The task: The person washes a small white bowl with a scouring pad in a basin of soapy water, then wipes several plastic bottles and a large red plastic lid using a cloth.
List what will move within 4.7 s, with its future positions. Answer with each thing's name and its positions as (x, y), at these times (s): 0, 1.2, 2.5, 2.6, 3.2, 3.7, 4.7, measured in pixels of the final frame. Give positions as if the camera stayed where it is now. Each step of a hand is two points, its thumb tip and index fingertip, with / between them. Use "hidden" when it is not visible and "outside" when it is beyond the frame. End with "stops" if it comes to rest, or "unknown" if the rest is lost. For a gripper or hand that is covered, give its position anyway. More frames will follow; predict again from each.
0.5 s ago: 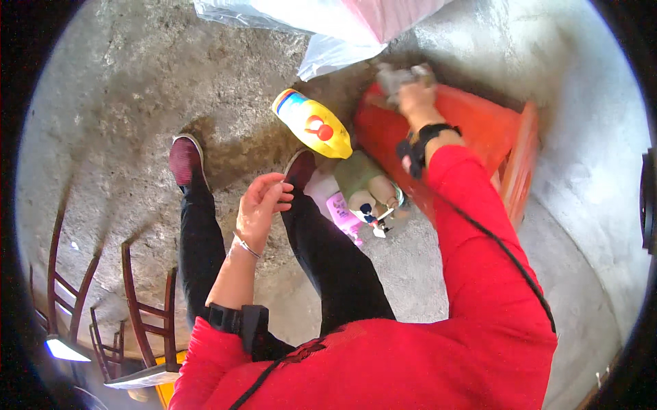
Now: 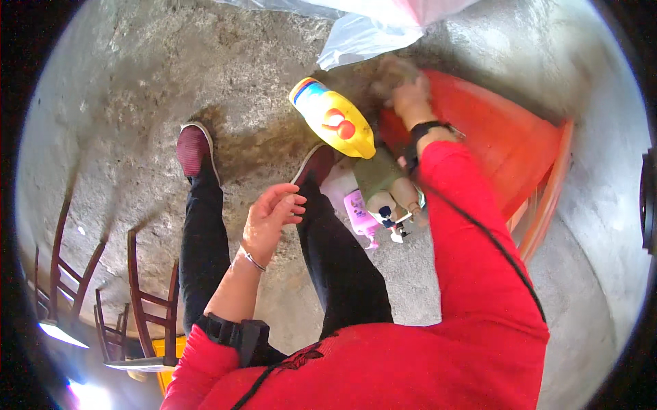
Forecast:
grey-brown cloth: (395, 75) (432, 218) (426, 144) (442, 127) (442, 182) (399, 165) (370, 115)
right hand: (411, 86)/(410, 83) (425, 244)/(429, 242) (431, 155)/(433, 152) (466, 126)/(470, 123) (460, 197)/(461, 192) (437, 186)/(433, 157) (366, 146)/(363, 125)

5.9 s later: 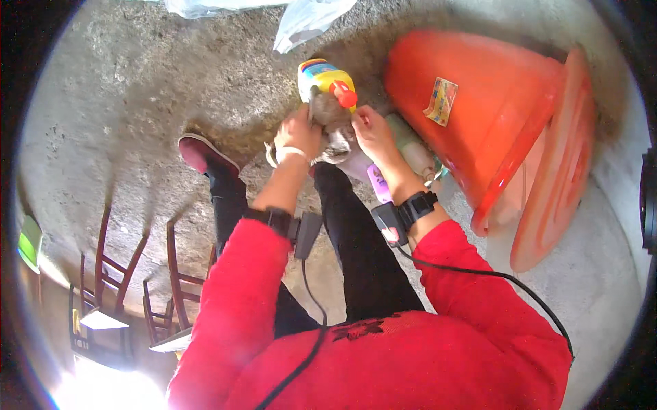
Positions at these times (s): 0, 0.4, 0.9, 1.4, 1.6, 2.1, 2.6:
grey-brown cloth: (327, 119) (279, 145) (304, 74) (301, 79) (270, 106) (246, 164) (105, 300)
yellow detergent bottle with red pump: (328, 85) (325, 98) (332, 106) (335, 109) (330, 99) stops
left hand: (316, 126)/(308, 107) (292, 167)/(292, 148) (302, 56)/(305, 61) (280, 64)/(305, 69) (245, 95)/(272, 95) (225, 154)/(249, 142) (91, 308)/(93, 284)
right hand: (355, 113)/(355, 113) (340, 98)/(348, 92) (351, 65)/(349, 59) (349, 60)/(353, 48) (378, 86)/(379, 80) (315, 143)/(316, 134) (353, 140)/(364, 141)

